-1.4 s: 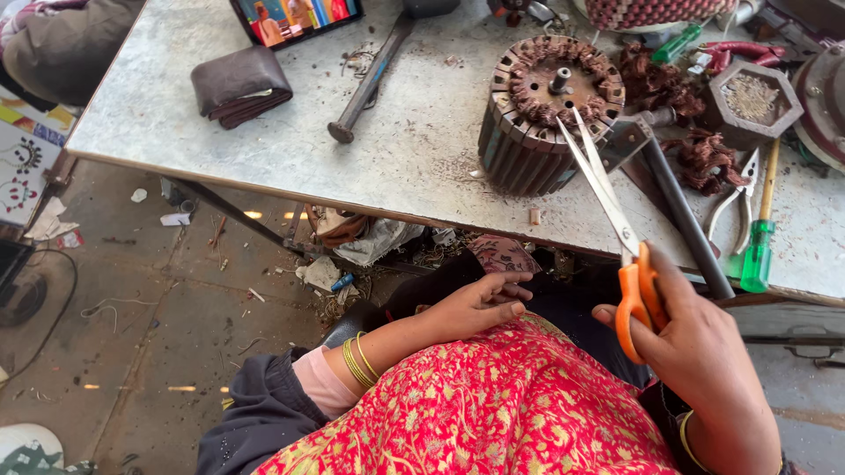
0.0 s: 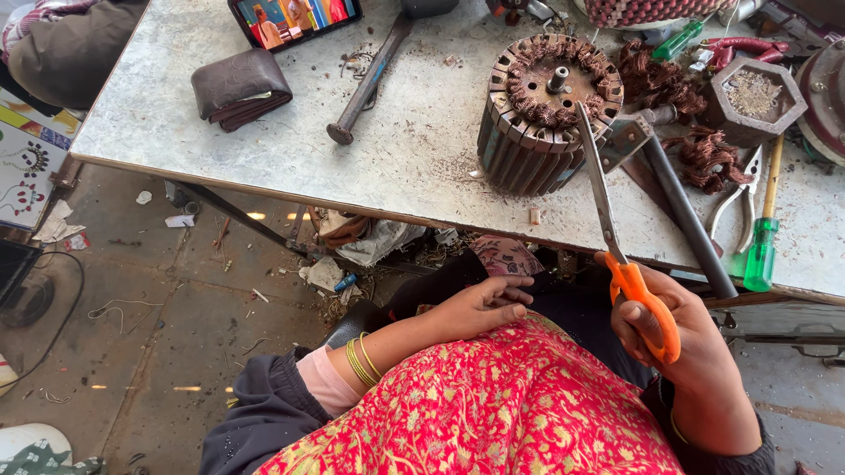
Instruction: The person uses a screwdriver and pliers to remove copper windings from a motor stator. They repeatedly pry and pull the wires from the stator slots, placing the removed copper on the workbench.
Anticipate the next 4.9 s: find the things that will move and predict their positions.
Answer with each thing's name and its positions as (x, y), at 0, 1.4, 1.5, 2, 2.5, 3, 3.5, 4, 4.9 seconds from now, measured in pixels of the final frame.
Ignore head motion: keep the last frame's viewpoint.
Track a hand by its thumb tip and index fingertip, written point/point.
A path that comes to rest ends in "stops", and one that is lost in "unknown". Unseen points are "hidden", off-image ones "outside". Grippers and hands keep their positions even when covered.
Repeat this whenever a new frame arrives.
orange-handled scissors: (615, 251) (616, 234) (616, 231) (593, 233) (597, 233) (586, 249) (600, 236) (617, 217) (616, 229)
left hand: (520, 311)/(530, 281) (523, 321)/(530, 287) (522, 322)/(529, 288) (521, 322)/(529, 288) (522, 323)/(529, 290) (522, 325)/(529, 292) stops
right hand: (631, 302)/(602, 273) (687, 293)/(606, 262) (702, 299)/(600, 251) (651, 296)/(580, 250) (669, 289)/(583, 247) (583, 304)/(587, 248) (573, 302)/(625, 236) (608, 291)/(650, 215) (623, 289)/(612, 236)

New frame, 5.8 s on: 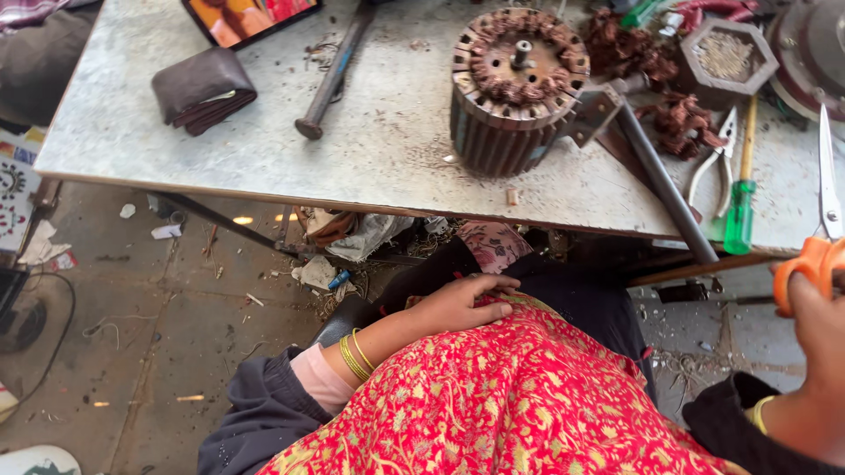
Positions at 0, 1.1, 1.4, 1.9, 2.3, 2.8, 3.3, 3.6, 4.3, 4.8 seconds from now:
orange-handled scissors: (830, 220) (832, 273) (828, 260) stops
motor stator with copper windings: (520, 63) (520, 63) (520, 63) (531, 56) (532, 57) (513, 72) (522, 61) (531, 50) outside outside
left hand: (510, 312)/(518, 283) (485, 196)/(436, 102) (494, 157)/(425, 48) (511, 122)/(475, 24) (484, 100)/(476, 28) (476, 16)/(473, 39) (482, 3)/(497, 19) outside outside outside
right hand: (804, 271)/(836, 244) (792, 270)/(816, 257) (679, 229)/(695, 205) (581, 122)/(583, 75) (571, 144)/(573, 101) (577, 137)/(604, 82) (577, 146)/(601, 90) (575, 142)/(599, 88) (571, 151)/(594, 95) (571, 155)/(600, 96)

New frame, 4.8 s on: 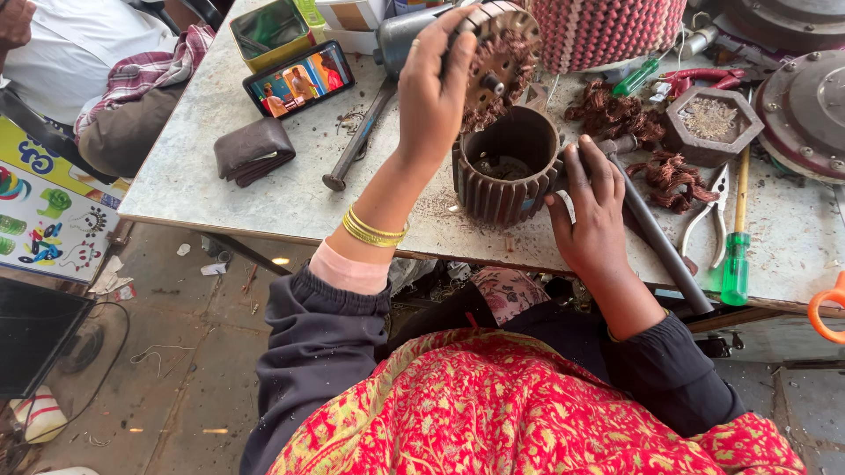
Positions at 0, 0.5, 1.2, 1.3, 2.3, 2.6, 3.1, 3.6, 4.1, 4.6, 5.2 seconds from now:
motor stator with copper windings: (494, 71) (499, 67) (511, 118) (508, 119) (512, 132) (518, 138) (515, 134) (512, 137) (516, 131) (510, 137) (507, 131)
long yellow screwdriver with green handle: (739, 223) (739, 223) (739, 223) (739, 223) (739, 223) (739, 223) (737, 213) (764, 225) (822, 216) (763, 249) (694, 286)
left hand: (471, 40)/(470, 16) (468, 41)/(461, 9) (546, 167)/(557, 128) (550, 193)/(560, 153) (531, 96)/(525, 98) (547, 101)/(519, 66) (554, 126)/(521, 104) (552, 112)/(513, 77) (558, 100)/(520, 60) (548, 118)/(521, 80) (540, 111)/(510, 76)
right hand: (554, 199)/(571, 149) (556, 197)/(574, 146) (556, 188)/(582, 139) (560, 184)/(588, 135) (561, 189)/(575, 144) (555, 193)/(574, 147) (697, 241)/(715, 214) (751, 271)/(777, 254) (829, 357)/(842, 349) (832, 415)/outside (776, 411)/(772, 354)

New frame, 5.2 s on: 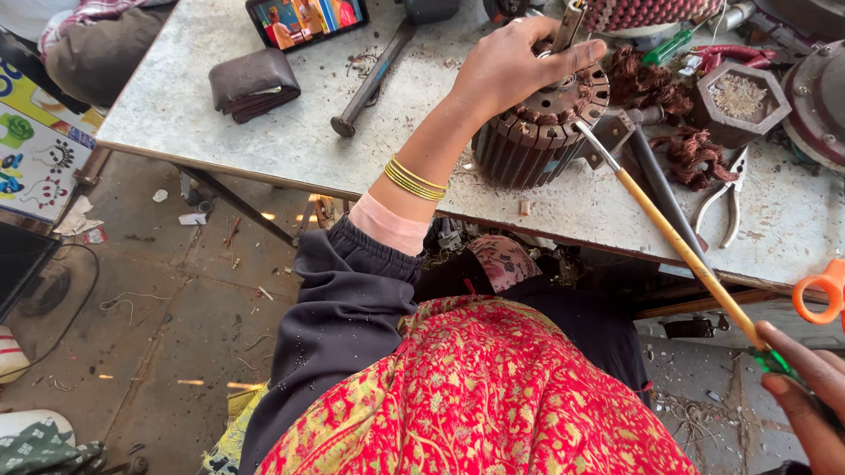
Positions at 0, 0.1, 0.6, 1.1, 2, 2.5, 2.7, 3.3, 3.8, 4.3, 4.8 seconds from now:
long yellow screwdriver with green handle: (695, 268) (696, 258) (737, 227) (728, 242) (631, 235) (676, 278) (684, 262) (655, 249) (617, 242) (679, 275) (694, 239)
left hand: (593, 68)/(554, 31) (594, 69)/(555, 31) (611, 67)/(573, 43) (600, 72)/(573, 62) (599, 69)/(561, 71) (601, 64)/(568, 59) (603, 61)/(564, 34) (603, 56)/(557, 40) (598, 57)/(552, 39) (586, 81)/(558, 46) (599, 64)/(567, 34)
right hand: (769, 385)/(772, 334) (781, 385)/(778, 335) (769, 357)/(780, 312) (742, 371)/(742, 320) (650, 336)/(662, 291) (739, 396)/(735, 341) (748, 383)/(762, 349) (692, 363)/(699, 310) (629, 336)/(642, 294) (743, 399)/(743, 340) (760, 349)/(747, 291)

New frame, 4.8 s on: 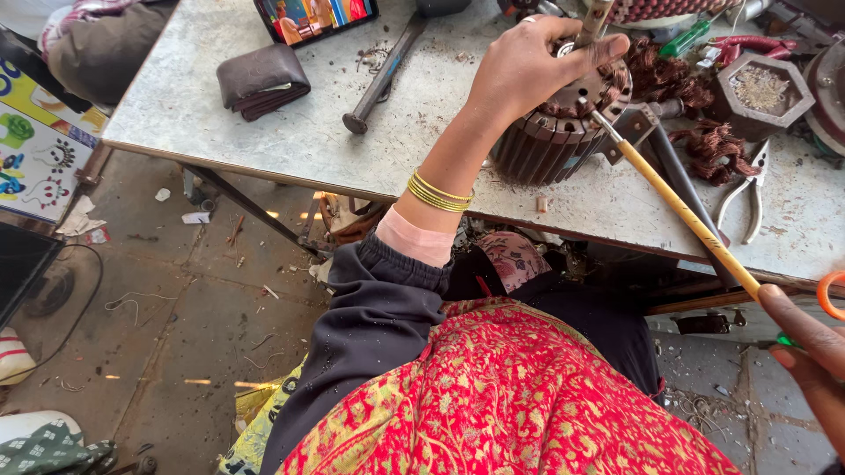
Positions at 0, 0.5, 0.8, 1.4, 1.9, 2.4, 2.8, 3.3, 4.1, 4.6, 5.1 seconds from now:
motor stator with copper windings: (569, 84) (570, 90) (566, 88) (561, 83) (561, 89) (534, 83) (532, 87) (529, 85) (536, 89) (530, 91) (526, 95)
ribbed cylindrical metal housing: (544, 145) (544, 145) (544, 145) (544, 145) (544, 145) (521, 146) (504, 148) stops
long yellow screwdriver with green handle: (709, 241) (645, 249) (608, 236) (693, 263) (646, 156) (582, 108) (745, 147) (801, 208) (801, 208) (818, 222) outside
hammer with dark metal handle: (688, 197) (688, 197) (688, 197) (688, 197) (688, 197) (688, 197) (688, 197) (692, 171) (821, 86) (766, 51) (766, 51)
left hand: (616, 67)/(579, 33) (612, 68)/(581, 46) (613, 64)/(567, 37) (599, 63)/(541, 45) (592, 73)/(556, 36) (562, 61)/(495, 29) (548, 71)/(482, 19) (574, 36)/(532, 34) (570, 46)/(541, 42) (566, 53)/(525, 53) (558, 59)/(521, 47)
right hand: (778, 354)/(765, 295) (664, 333)/(675, 296) (609, 311)/(624, 281) (721, 370)/(736, 324) (619, 240)/(622, 216) (561, 180)/(581, 160) (738, 219)/(764, 202) (695, 219)/(725, 212) (832, 136)/outside (813, 252)/outside (820, 308)/(839, 300)

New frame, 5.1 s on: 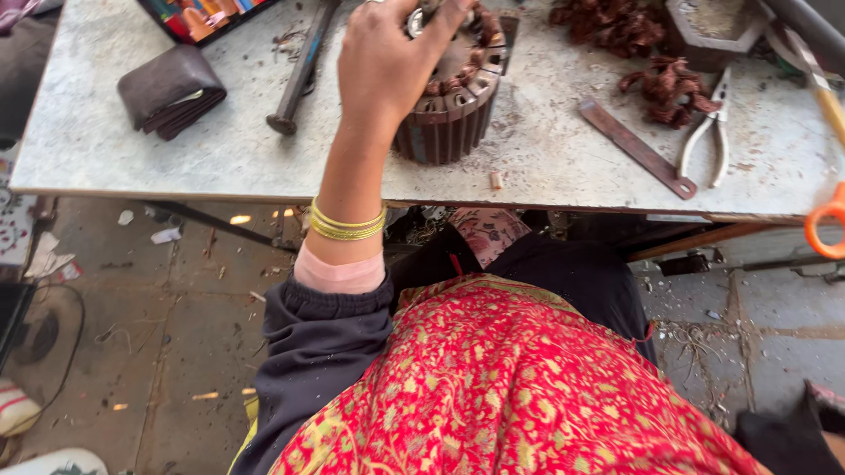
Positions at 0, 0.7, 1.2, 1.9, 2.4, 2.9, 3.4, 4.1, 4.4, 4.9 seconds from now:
motor stator with copper windings: (446, 61) (439, 56) (448, 55) (443, 54) (439, 51) (439, 50) (431, 53) (435, 45) stops
long yellow screwdriver with green handle: (832, 112) (610, 91) (667, 89) (706, 117) (568, 110) (531, 140) (668, 137) (658, 126) (642, 149) (659, 207)
small beige cylindrical piece: (496, 179) (496, 179) (496, 179) (496, 179) (496, 179) (496, 179) (496, 179) (576, 167) stops
left hand: (467, 15)/(435, 4) (462, 18)/outside (462, 15)/(429, 13) (455, 11)/outside (466, 10)/outside (468, 7)/outside (454, 18)/outside (467, 6)/outside outside (332, 1)/outside
right hand: (790, 240)/(810, 229) (594, 159)/(608, 150) (634, 154)/(641, 148) (662, 179)/(660, 174) (529, 169)/(535, 140) (505, 208)/(508, 172) (605, 180)/(633, 137) (605, 204)/(614, 164) (628, 225)/(638, 207) (646, 315)/(644, 257)

